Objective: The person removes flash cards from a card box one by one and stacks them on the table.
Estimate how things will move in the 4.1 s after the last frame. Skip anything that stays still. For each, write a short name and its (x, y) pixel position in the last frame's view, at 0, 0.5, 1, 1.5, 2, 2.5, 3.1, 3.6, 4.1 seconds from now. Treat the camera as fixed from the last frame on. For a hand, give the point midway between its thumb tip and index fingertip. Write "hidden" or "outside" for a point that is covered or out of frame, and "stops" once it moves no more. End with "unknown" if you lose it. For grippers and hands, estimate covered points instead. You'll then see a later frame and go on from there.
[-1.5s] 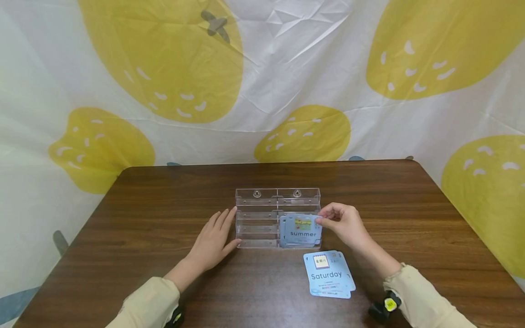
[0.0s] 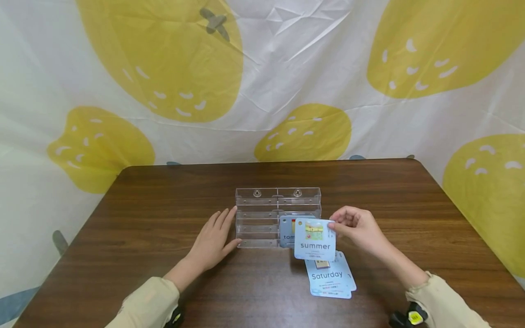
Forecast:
blue "summer" flash card: (315, 240) (319, 250) (324, 261) (327, 267) (331, 271) stops
right hand: (329, 220) (330, 229) (332, 238) (336, 244) (336, 249) (335, 251) (339, 251) (342, 242) (338, 226)

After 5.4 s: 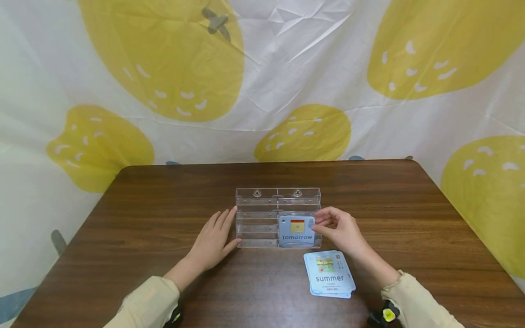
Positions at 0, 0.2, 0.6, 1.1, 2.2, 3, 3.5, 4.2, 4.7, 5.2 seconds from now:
blue "tomorrow" flash card: (297, 231) (297, 232) (296, 232) (299, 230) (300, 220) (306, 228) (311, 239) (318, 248) (326, 257) (329, 266)
right hand: (312, 219) (310, 219) (310, 220) (314, 215) (318, 207) (323, 212) (326, 221) (331, 230) (336, 236) (338, 243)

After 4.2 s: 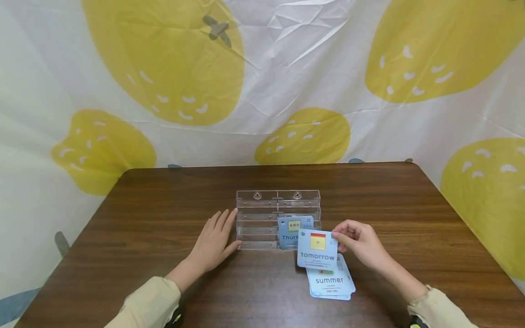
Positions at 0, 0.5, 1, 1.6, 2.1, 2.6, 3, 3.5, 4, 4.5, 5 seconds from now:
blue "tomorrow" flash card: (317, 250) (325, 259) (328, 268) (331, 272) (326, 273) stops
right hand: (331, 232) (336, 237) (337, 245) (337, 251) (340, 247) (339, 240) (335, 234) (327, 228) (320, 219) (315, 218) (308, 220)

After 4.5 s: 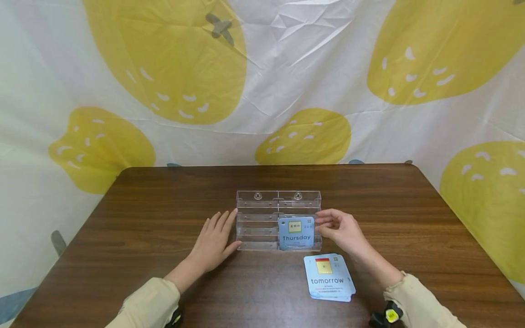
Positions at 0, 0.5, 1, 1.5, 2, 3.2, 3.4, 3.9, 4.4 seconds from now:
blue "Thursday" flash card: (296, 232) (297, 236) (301, 232) (305, 228) (305, 224) (308, 225) (312, 229) (316, 238) (323, 252)
right hand: (315, 219) (309, 221) (314, 217) (319, 212) (321, 208) (324, 207) (327, 210) (329, 217) (331, 228)

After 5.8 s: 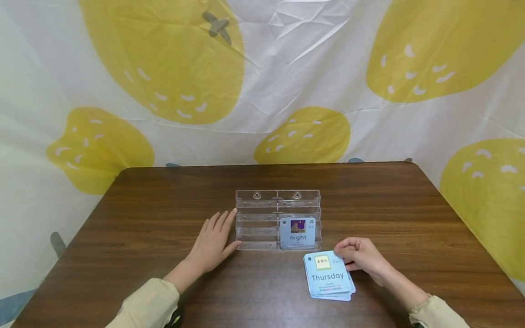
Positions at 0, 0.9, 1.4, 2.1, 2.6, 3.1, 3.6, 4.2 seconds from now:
right hand: (332, 246) (341, 244) (333, 235) (326, 224) (325, 220) (324, 218) (316, 222) (309, 227)

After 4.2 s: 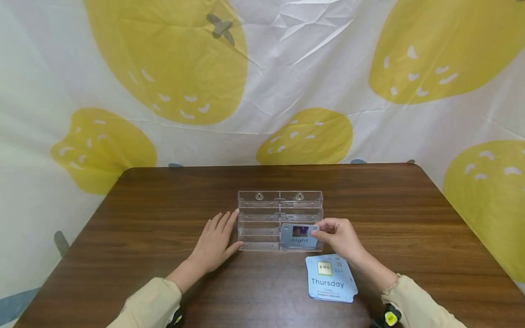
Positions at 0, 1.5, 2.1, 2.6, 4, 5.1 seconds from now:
blue "night" flash card: (299, 237) (304, 221) (306, 217) (307, 214) (328, 248) (331, 267)
right hand: (311, 228) (318, 212) (320, 207) (321, 203) (337, 230) (338, 245)

